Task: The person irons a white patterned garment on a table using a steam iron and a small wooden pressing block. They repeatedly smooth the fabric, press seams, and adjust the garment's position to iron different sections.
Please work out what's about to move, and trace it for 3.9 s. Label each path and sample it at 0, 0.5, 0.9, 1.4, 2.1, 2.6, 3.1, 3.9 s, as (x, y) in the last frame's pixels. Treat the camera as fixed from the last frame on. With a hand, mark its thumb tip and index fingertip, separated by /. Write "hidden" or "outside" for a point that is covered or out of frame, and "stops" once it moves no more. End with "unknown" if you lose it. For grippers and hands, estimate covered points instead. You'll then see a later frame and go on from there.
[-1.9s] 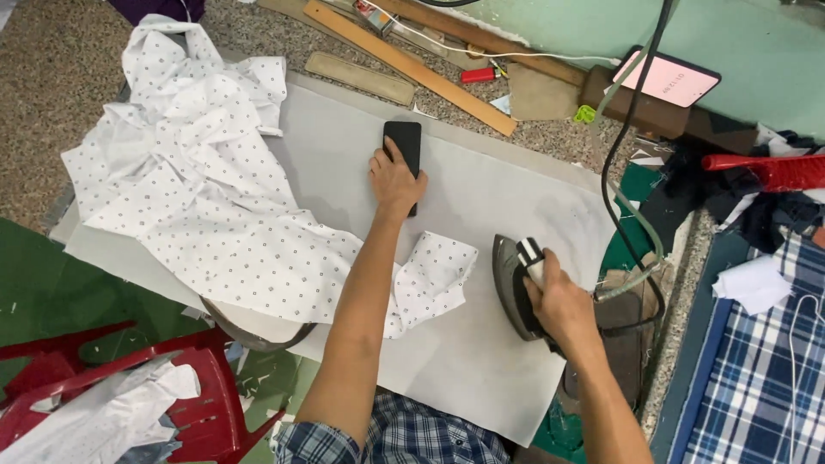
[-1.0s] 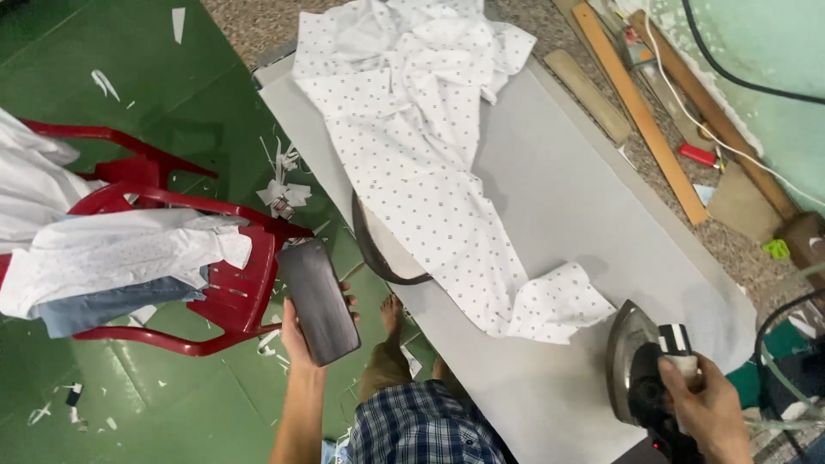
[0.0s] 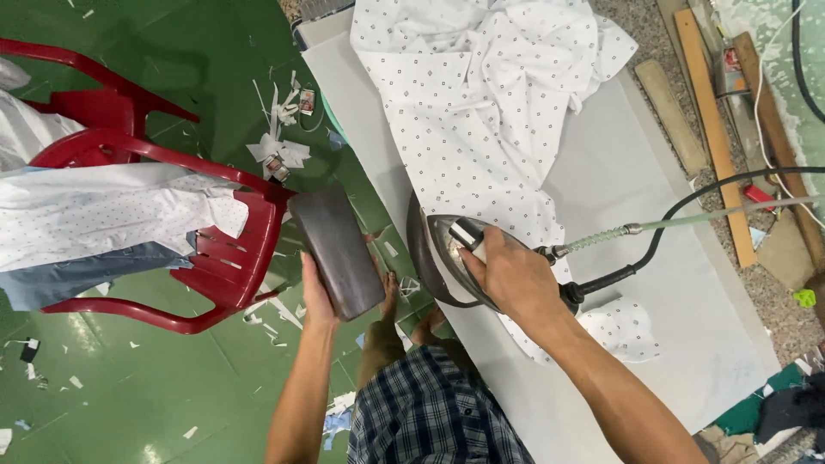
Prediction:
steam iron: (480, 262) (624, 297) (655, 222) (660, 221) (582, 229) (487, 234) (484, 235) (725, 431)
dark wooden pressing block: (336, 251) (482, 226) (496, 244) (484, 259) (465, 290) (421, 294) (383, 271) (631, 250)
left hand: (311, 235)/(338, 224) (480, 248)/(488, 216) (492, 265)/(503, 236) (482, 288)/(490, 251) (466, 319)/(475, 281) (427, 327)/(421, 290) (396, 301)/(382, 265) (622, 278)/(647, 250)
right hand: (464, 256)/(490, 247) (611, 275)/(631, 267) (671, 176)/(686, 191) (678, 246)/(709, 209) (593, 212)/(614, 195) (479, 232)/(500, 200) (474, 234)/(500, 216) (740, 414)/(753, 423)

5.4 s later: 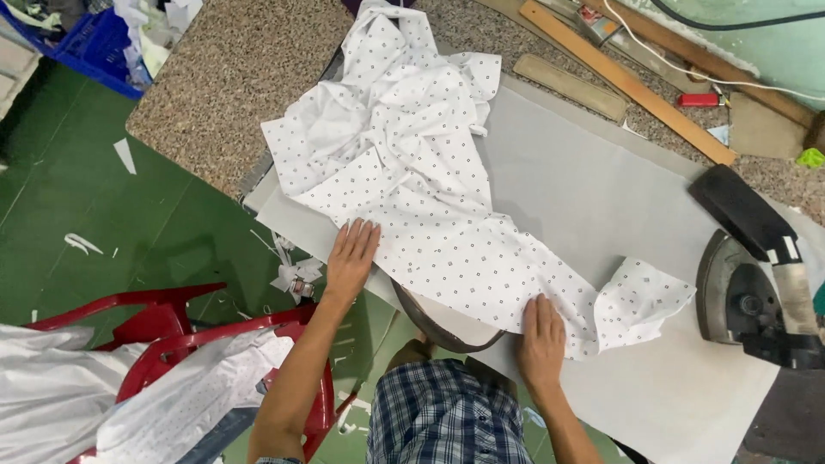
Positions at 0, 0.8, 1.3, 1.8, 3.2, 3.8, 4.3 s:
steam iron: (748, 299) (748, 299) (735, 318) (718, 309) (426, 276) (514, 317) (747, 334)
left hand: (354, 244)/(377, 226) (414, 289)/(392, 252) (551, 372)/(535, 333) (440, 341)/(414, 312) (401, 331)/(366, 306) (455, 306)/(418, 273) (458, 312)/(421, 280)
right hand: (537, 325)/(533, 302) (707, 304)/(723, 286) (751, 293)/(767, 302) (737, 290)/(757, 275) (397, 271)/(421, 254) (495, 309)/(515, 305) (758, 306)/(781, 309)

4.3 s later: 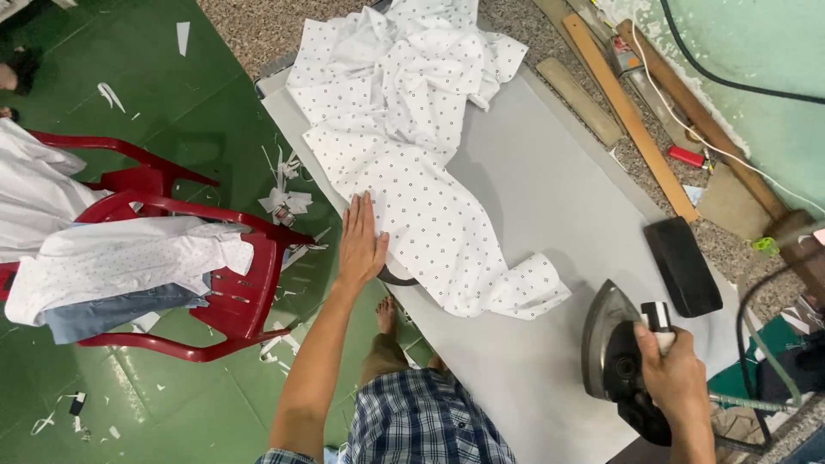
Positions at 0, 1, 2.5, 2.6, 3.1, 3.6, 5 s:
steam iron: (625, 354) (629, 334) (629, 334) (629, 334) (629, 334) (636, 333) (605, 373)
dark wooden pressing block: (682, 266) (682, 266) (682, 266) (682, 266) (682, 266) (682, 266) (544, 228)
left hand: (386, 233)/(367, 197) (333, 182)/(339, 170) (448, 175)/(449, 153) (424, 161)/(426, 133) (383, 244)/(371, 208) (496, 239)/(496, 200) (526, 239)/(535, 218)
right hand: (640, 327)/(663, 345) (465, 303)/(458, 288) (462, 299)/(470, 301) (466, 296)/(479, 293) (430, 240)/(447, 213) (635, 311)/(678, 318) (617, 384)/(647, 367)

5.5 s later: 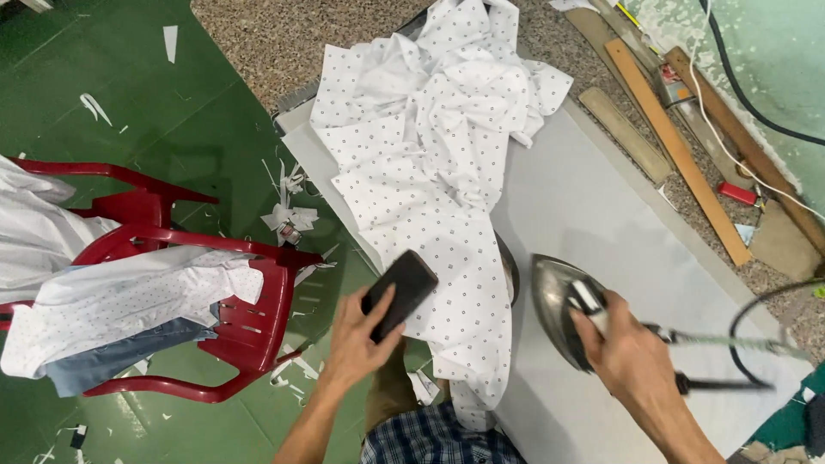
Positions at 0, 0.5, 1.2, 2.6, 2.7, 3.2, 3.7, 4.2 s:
steam iron: (577, 313) (454, 241) (500, 251) (715, 433) (717, 435) stops
dark wooden pressing block: (397, 295) (403, 307) (402, 309) (632, 298) stops
white patterned shirt: (425, 174) (425, 174) (425, 174) (425, 174) (425, 174) (430, 165) (431, 166) (451, 135)
left hand: (401, 328)/(390, 288) (406, 330)/(403, 300) (408, 334)/(402, 305) (625, 338)/(644, 315) (618, 351)/(635, 331) (393, 227)/(401, 205) (343, 185)/(353, 134) (368, 159)/(362, 123)
right hand: (576, 317)/(599, 297) (425, 250)/(452, 232) (477, 243)/(503, 233) (706, 443)/(743, 434) (685, 463)/(743, 452) (502, 381)/(521, 366) (660, 323)/(666, 333) (576, 297)/(612, 284)

